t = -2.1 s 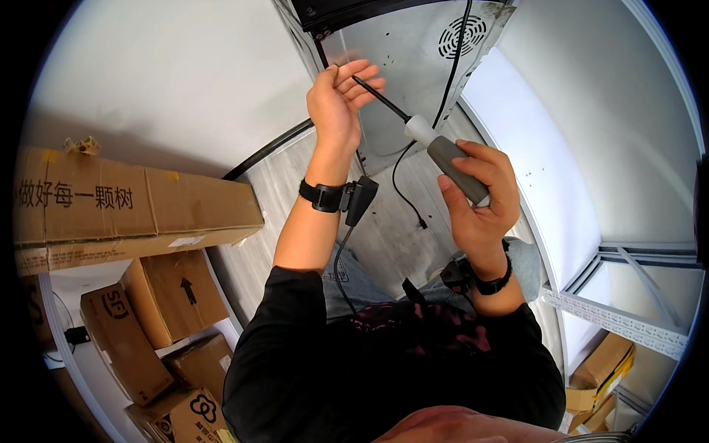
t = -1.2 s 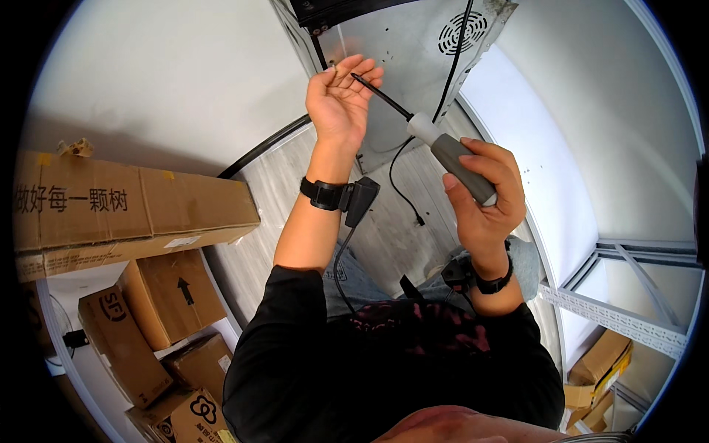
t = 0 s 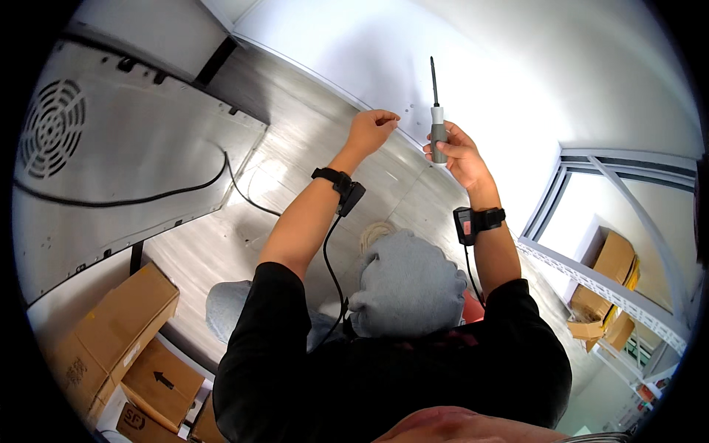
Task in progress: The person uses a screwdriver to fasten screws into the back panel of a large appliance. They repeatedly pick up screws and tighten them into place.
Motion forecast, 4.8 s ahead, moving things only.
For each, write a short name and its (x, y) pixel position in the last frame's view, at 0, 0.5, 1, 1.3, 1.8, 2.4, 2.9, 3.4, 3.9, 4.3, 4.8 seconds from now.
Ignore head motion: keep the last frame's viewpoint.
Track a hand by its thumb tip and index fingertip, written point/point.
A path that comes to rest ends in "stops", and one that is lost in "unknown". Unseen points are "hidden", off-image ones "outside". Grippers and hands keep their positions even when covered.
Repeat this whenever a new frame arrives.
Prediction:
gray and white screwdriver: (438, 120) (441, 138) (411, 130) (338, 243) (218, 353) (198, 377) (182, 365) (184, 365) (178, 374) (181, 373) (178, 382)
small metal screw: hidden hidden hidden hidden hidden hidden (88, 294) (88, 294) (88, 300) (90, 299) (90, 311)
left hand: (394, 123)/(397, 121) (407, 124)/(407, 117) (370, 151)/(373, 138) (309, 251)/(308, 234) (166, 303)/(163, 277) (114, 334)/(111, 304) (104, 315)/(96, 287) (105, 316)/(97, 287) (115, 332)/(100, 294) (114, 334)/(101, 293) (113, 338)/(100, 293)
right hand: (438, 142)/(434, 125) (438, 161)/(439, 143) (426, 162)/(411, 127) (383, 259)/(334, 230) (264, 383)/(218, 339) (233, 416)/(207, 378) (213, 411)/(189, 378) (215, 413)/(192, 374) (213, 424)/(183, 383) (234, 416)/(189, 384) (225, 441)/(189, 384)

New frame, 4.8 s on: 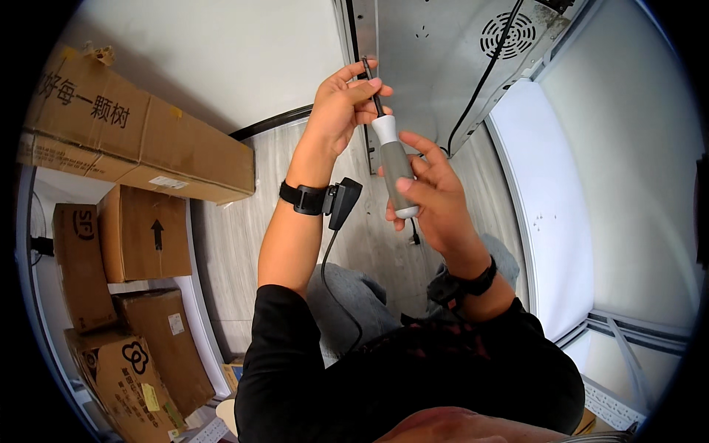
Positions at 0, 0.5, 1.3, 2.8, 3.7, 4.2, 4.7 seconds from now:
gray and white screwdriver: (387, 135) (381, 138) (387, 137) (393, 142) (563, 198) (568, 241) (568, 237)
left hand: (379, 78)/(378, 64) (380, 77)/(377, 65) (374, 80)/(376, 67) (363, 76)/(378, 66) (515, 151)/(516, 157) (528, 216)/(529, 213) (530, 223)/(532, 217)
right hand: (403, 180)/(401, 138) (399, 185)/(385, 151) (394, 193)/(395, 151) (409, 198)/(394, 186) (576, 221)/(582, 207) (577, 257)/(576, 254) (578, 255)/(577, 249)

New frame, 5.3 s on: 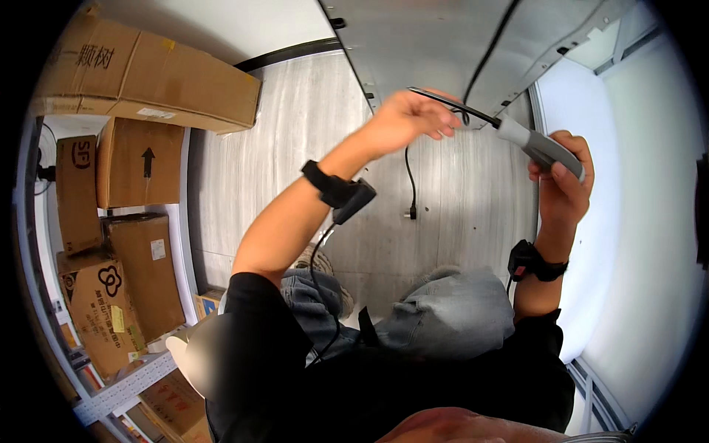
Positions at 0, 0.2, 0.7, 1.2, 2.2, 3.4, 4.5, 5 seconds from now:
gray and white screwdriver: (513, 132) (456, 81) (399, 80) (380, 84) (378, 77) (371, 73) (378, 70) (387, 68)
left hand: (447, 116)/(457, 110) (365, 49)/(389, 34) (363, 25)/(381, 24) (362, 21)/(380, 19) (364, 19)/(380, 21) (374, 24)/(384, 25) (373, 22)/(380, 26) (373, 23)/(378, 27)
right hand: (560, 164)/(557, 141) (503, 114)/(511, 94) (387, 128)/(411, 100) (367, 128)/(385, 105) (362, 103)/(389, 101) (347, 120)/(357, 92) (367, 111)/(384, 76) (377, 110)/(387, 74)

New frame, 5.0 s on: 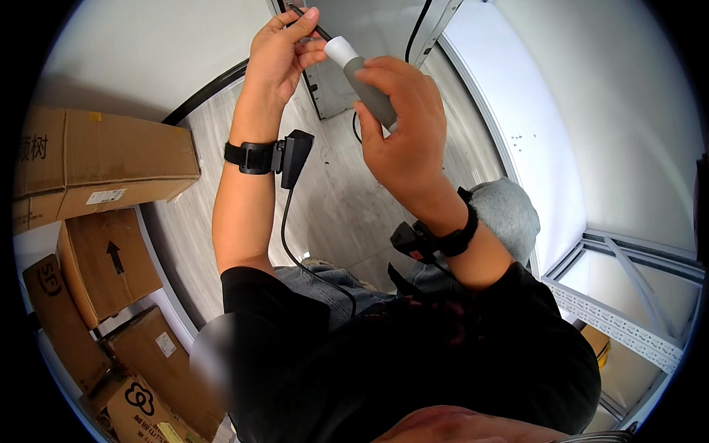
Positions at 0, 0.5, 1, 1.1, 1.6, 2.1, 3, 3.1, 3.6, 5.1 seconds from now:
gray and white screwdriver: (347, 58) (339, 61) (341, 61) (338, 61) (341, 68) (345, 73) (527, 145) (529, 161) (527, 178) (493, 106)
left hand: (305, 14)/(308, 16) (308, 16)/(308, 15) (305, 15)/(311, 12) (305, 15)/(310, 10) (283, 11)/(307, 7) (278, 12)/(299, 8) (492, 95)/(493, 98) (499, 109)/(499, 113) (499, 126)/(496, 125) (467, 55)/(469, 56)
right hand: (363, 106)/(372, 69) (355, 108)/(366, 69) (351, 110)/(374, 64) (348, 112)/(381, 67) (358, 116)/(369, 74) (372, 115)/(361, 90) (530, 156)/(526, 148) (532, 173)/(527, 168) (532, 188)/(527, 182) (505, 121)/(504, 114)

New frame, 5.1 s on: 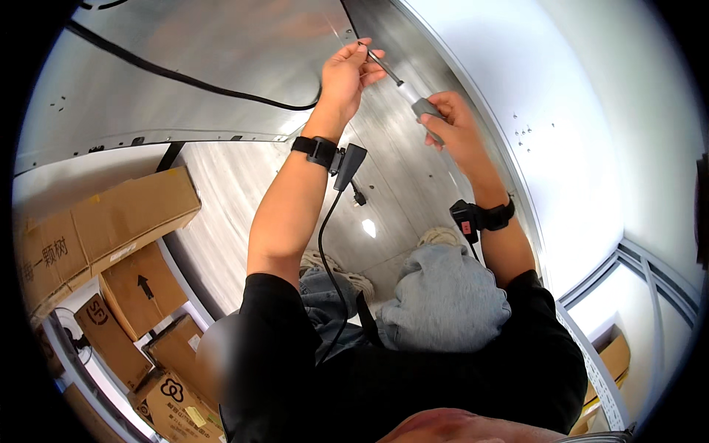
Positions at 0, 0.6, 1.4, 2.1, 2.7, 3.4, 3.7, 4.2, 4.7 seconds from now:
gray and white screwdriver: (411, 96) (413, 86) (416, 83) (400, 88) (403, 86) (403, 85) (402, 84) (405, 83) (410, 80)
left hand: (360, 45)/(370, 42) (369, 31)/(380, 29) (377, 31)/(383, 30) (382, 33)/(382, 33) (383, 35)/(383, 34) (381, 37)/(383, 36) (384, 41)/(383, 38) (381, 39)/(379, 34) (387, 40)/(378, 36)
right hand: (424, 115)/(429, 103) (428, 106)/(431, 100) (438, 99)/(429, 97) (401, 115)/(418, 89) (407, 113)/(411, 97) (408, 115)/(410, 99) (405, 123)/(419, 85) (422, 121)/(418, 106) (423, 106)/(423, 105)

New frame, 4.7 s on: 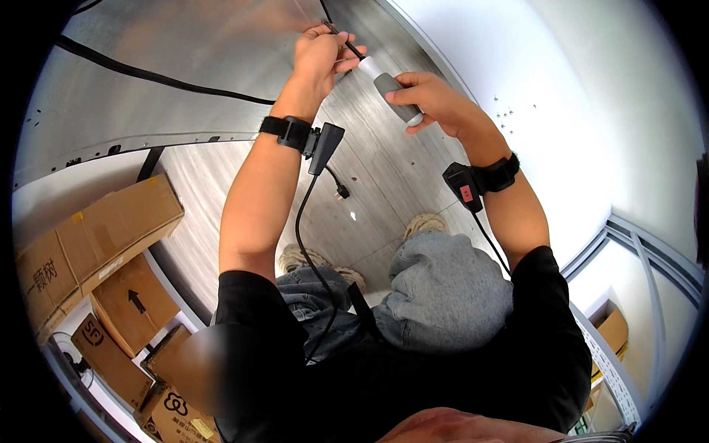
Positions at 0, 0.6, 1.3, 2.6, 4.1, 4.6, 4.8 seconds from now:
gray and white screwdriver: (372, 70) (371, 69) (371, 67) (363, 72) (365, 84) (469, 110) (499, 119)
left hand: (346, 33)/(338, 29) (338, 33)/(336, 29) (327, 22)/(329, 24) (318, 26)/(331, 27) (321, 29)/(331, 31) (405, 64)/(412, 63) (455, 91)/(460, 92)
right hand: (385, 95)/(387, 94) (383, 107)/(383, 90) (384, 107)/(393, 82) (365, 118)/(379, 97) (378, 119)/(387, 102) (474, 137)/(474, 130) (499, 144)/(500, 138)

